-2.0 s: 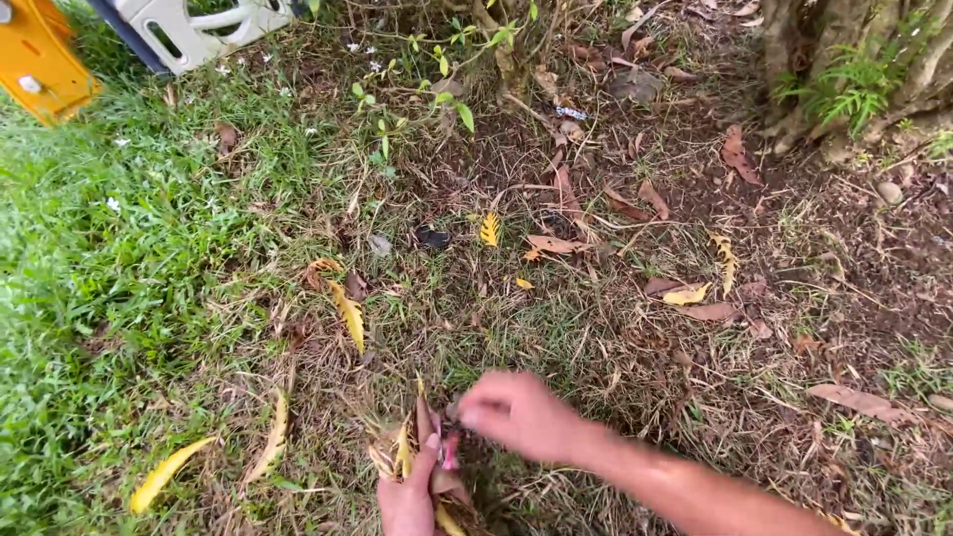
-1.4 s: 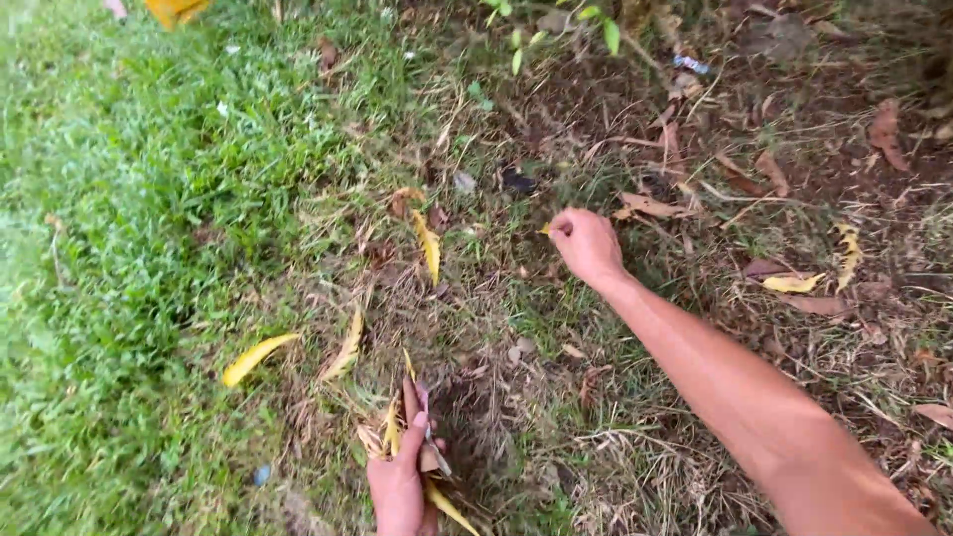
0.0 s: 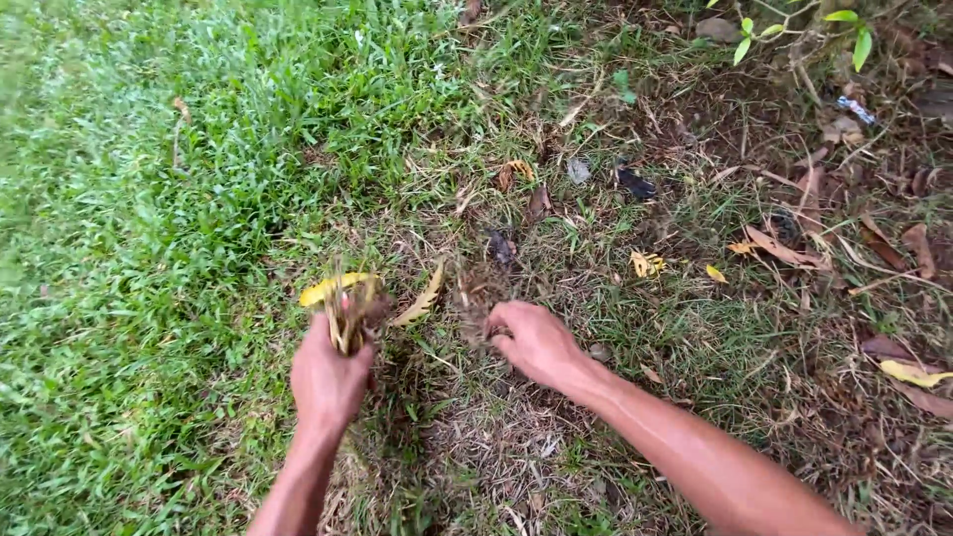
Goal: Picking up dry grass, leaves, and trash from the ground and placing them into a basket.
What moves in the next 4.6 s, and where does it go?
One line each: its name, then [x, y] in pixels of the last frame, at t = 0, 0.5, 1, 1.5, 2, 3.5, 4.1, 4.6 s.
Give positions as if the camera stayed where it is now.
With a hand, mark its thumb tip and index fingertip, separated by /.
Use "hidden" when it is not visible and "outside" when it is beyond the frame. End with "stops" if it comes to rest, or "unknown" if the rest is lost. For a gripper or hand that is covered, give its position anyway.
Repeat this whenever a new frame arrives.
bundle of leaves, grass and wrapper: [347, 316] [370, 290] [409, 301] [333, 353] [141, 422] outside outside outside
small serrated yellow leaf: [646, 264] [653, 269] [593, 346] [468, 383] [246, 515] hidden hidden hidden
curved bright yellow leaf: [328, 286] [324, 314] [352, 394] hidden hidden hidden hidden hidden
pale yellow jagged leaf: [423, 298] [423, 298] [434, 292] [346, 385] outside hidden hidden hidden
left hand: [367, 345]/[349, 327] [390, 324]/[363, 293] [397, 320]/[387, 320] [274, 465]/[249, 429] outside outside outside outside
right hand: [498, 341]/[499, 335] [638, 287]/[667, 260] [585, 359]/[589, 344] [457, 412]/[452, 374] outside/[199, 517] outside outside outside

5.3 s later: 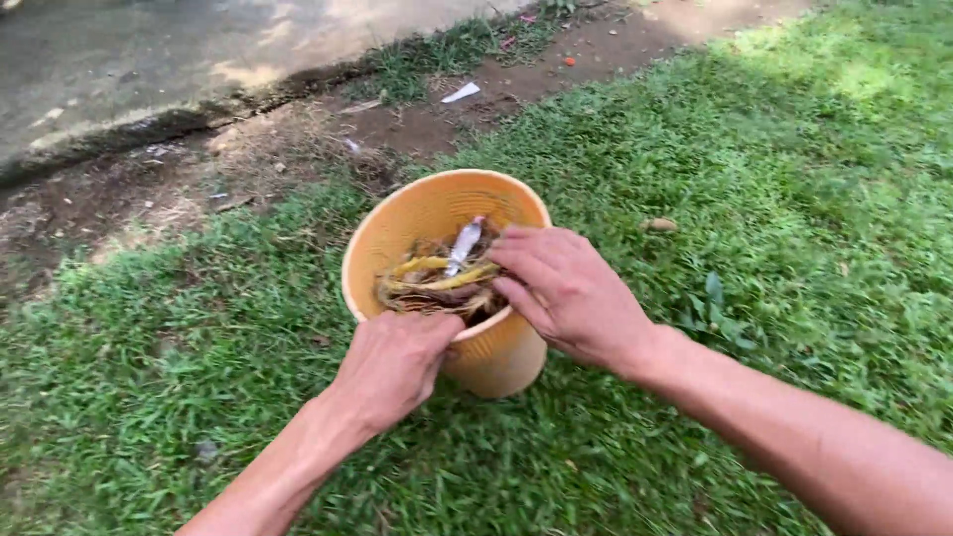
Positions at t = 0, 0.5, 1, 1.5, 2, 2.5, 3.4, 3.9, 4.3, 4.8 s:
orange perforated plastic basket: [451, 280] [298, 234] [289, 246] [295, 235] [289, 231] [208, 132] [157, 150] [159, 158] stops
small brown leaf: [661, 225] [661, 225] [488, 216] [294, 207] [148, 134] stops
clump of dry grass: hidden hidden hidden hidden hidden [382, 227] [382, 227] [370, 241] [357, 200] [349, 229]
left hand: [445, 345]/[447, 341] [356, 255]/[358, 230] [386, 230]/[360, 220] [383, 206]/[371, 190] [340, 187]/[324, 172] [238, 118]/[231, 99] [192, 142]/[174, 122] [295, 229]/[297, 203] [247, 221]/[248, 221] [339, 220]/[318, 208]
right hand: [500, 283]/[496, 252] [545, 206]/[546, 203] [659, 225]/[657, 230] [351, 114]/[338, 109] [303, 139]/[284, 131] [279, 75]/[265, 44] [299, 155]/[306, 153] [399, 230]/[391, 223] [356, 177]/[358, 183] [369, 221]/[366, 222]

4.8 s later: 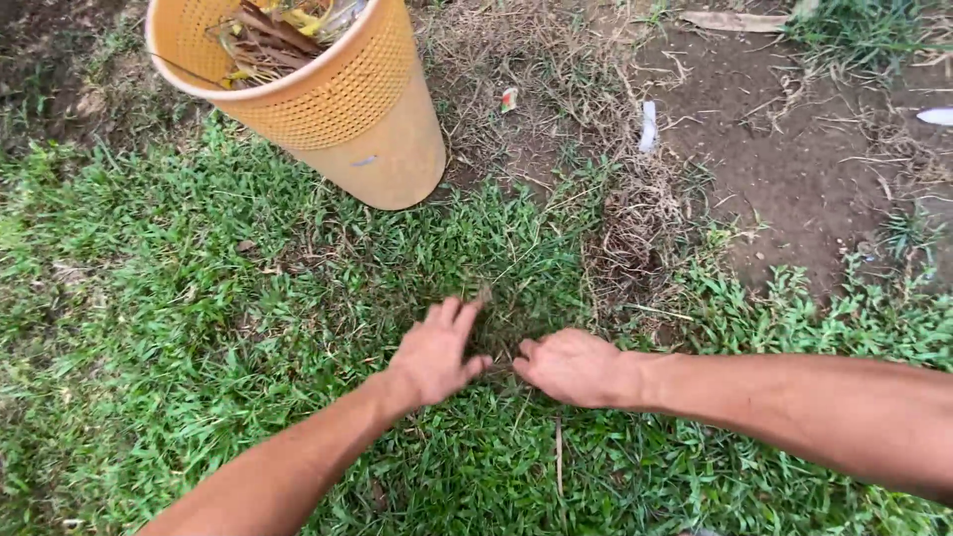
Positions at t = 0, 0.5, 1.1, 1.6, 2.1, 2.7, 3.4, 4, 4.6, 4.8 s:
clump of dry grass: [503, 350] [537, 298] [503, 261] [507, 250] [568, 148] outside [302, 46] hidden hidden hidden
triangular white paper: [937, 116] [937, 116] [937, 116] [937, 116] [937, 116] [937, 116] [937, 116] [937, 116] outside [952, 111]
left hand: [486, 362]/[478, 297] [482, 324]/[481, 320] [437, 275]/[438, 254] [494, 245]/[501, 232] [571, 164]/[567, 115] outside [282, 118]/[301, 99] [598, 54]/[586, 46] [728, 158]/[720, 151] [725, 165]/[720, 158]
right hand: [538, 374]/[533, 365] [599, 268]/[595, 245] [596, 274]/[582, 249] [536, 263]/[534, 265] [590, 200]/[556, 157] outside [298, 3]/outside [922, 28]/[917, 26] outside outside

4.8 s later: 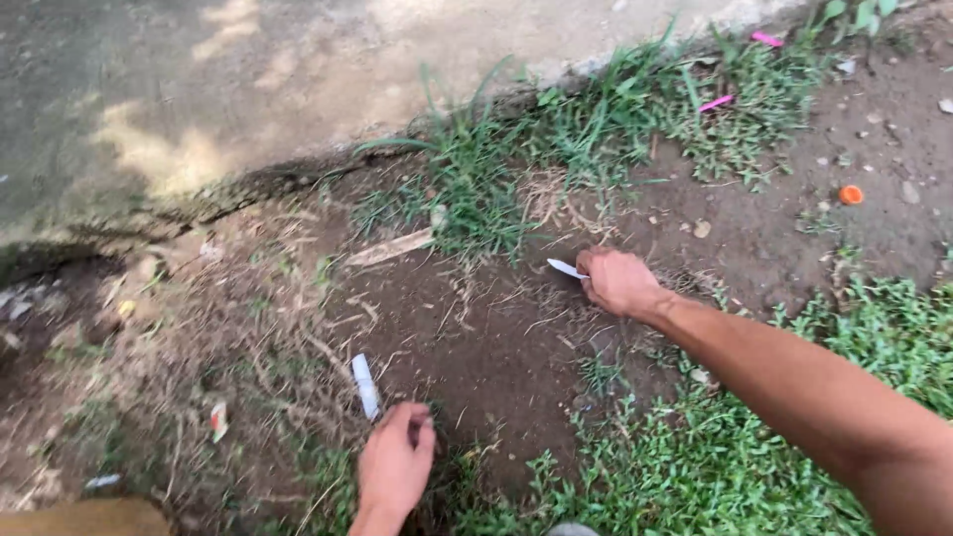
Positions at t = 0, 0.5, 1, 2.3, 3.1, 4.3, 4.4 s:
triangular white paper: [567, 270] [495, 364] [429, 390] [430, 374] [192, 477] hidden hidden
narrow white paper strip: [365, 386] [374, 378] [415, 348] [388, 328] stops
clump of dry grass: [393, 514] [393, 514] [393, 514] [354, 474] [228, 484] outside outside
left hand: [426, 425]/[422, 411] [371, 417]/[360, 416] [401, 400]/[398, 394] [298, 486]/[285, 454] [238, 472]/[207, 471] outside outside
right hand: [592, 280]/[594, 268] [477, 355]/[474, 348] [407, 371]/[415, 373] [433, 377]/[433, 372] [259, 475]/[227, 474] [61, 442]/[63, 433] [161, 398]/[165, 395]

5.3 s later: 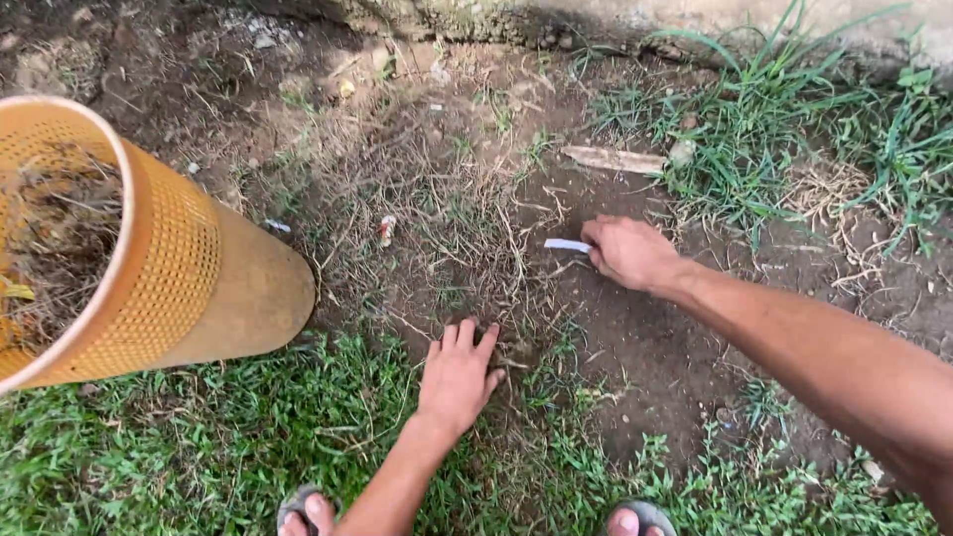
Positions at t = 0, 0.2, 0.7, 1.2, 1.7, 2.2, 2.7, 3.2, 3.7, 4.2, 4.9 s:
narrow white paper strip: [567, 246] [571, 251] [516, 255] [520, 247] [512, 232] [534, 236] [535, 261] [410, 207] [471, 281] [544, 318] outside
flat tan dried strip: [614, 159] [614, 159] [614, 159] [614, 159] [614, 147] [597, 157] [551, 200] [536, 218] [505, 255] [524, 217] [61, 2]
tangle of dry grass: [484, 305] [498, 354] [444, 300] [466, 251] [501, 219] [537, 240] [500, 220] [439, 234] [423, 230] [564, 299] [29, 107]
left hand: [503, 381]/[495, 323] [479, 373]/[488, 365] [411, 300]/[420, 281] [471, 257]/[448, 207] [518, 255]/[501, 228] [515, 254]/[513, 234] [493, 269]/[505, 270] [405, 230]/[374, 196] [427, 286]/[440, 276] [537, 334]/[522, 322] outside
right hand: [596, 250]/[593, 242] [595, 265]/[581, 244] [531, 259]/[527, 252] [536, 253]/[523, 230] [615, 173]/[611, 147] [629, 168]/[629, 164] [589, 204]/[587, 201] [575, 225]/[573, 227] [533, 254]/[531, 252] [563, 229]/[559, 229] [132, 132]/[101, 111]

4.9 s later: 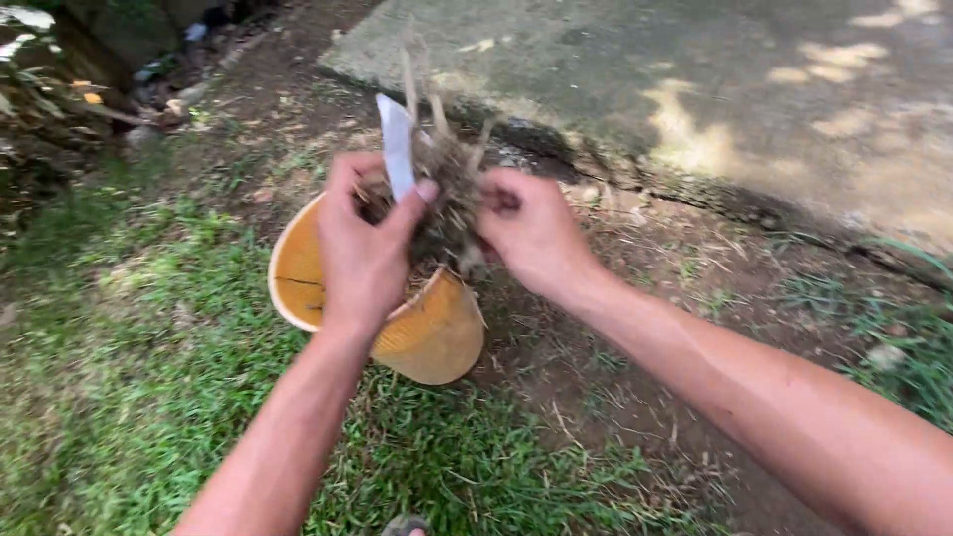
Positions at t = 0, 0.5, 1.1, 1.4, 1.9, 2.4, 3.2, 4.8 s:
orange perforated plastic basket: [390, 298] [390, 298] [390, 298] [390, 298] [390, 298] [390, 298] [390, 298] [597, 262]
narrow white paper strip: [396, 144] [400, 196] [403, 239] [405, 255] [405, 255] [405, 255] [405, 255] hidden
tangle of dry grass: [439, 194] [391, 258] [360, 268] stops
small wisp of dry grass: hidden hidden hidden hidden [576, 230] [508, 264] [615, 283] hidden
left hand: [427, 186]/[399, 169] [396, 314]/[406, 292] [508, 270]/[496, 247] [566, 357]/[567, 337] [589, 250]/[592, 215] [492, 270]/[490, 271] [583, 297]/[586, 289] [568, 291]/[570, 264]
right hand: [478, 219]/[469, 204] [516, 239]/[507, 231] [660, 388]/[666, 396] [644, 397]/[652, 402] [631, 323]/[632, 289] [618, 346]/[610, 324] [612, 332]/[603, 292] [759, 391]/[735, 358]

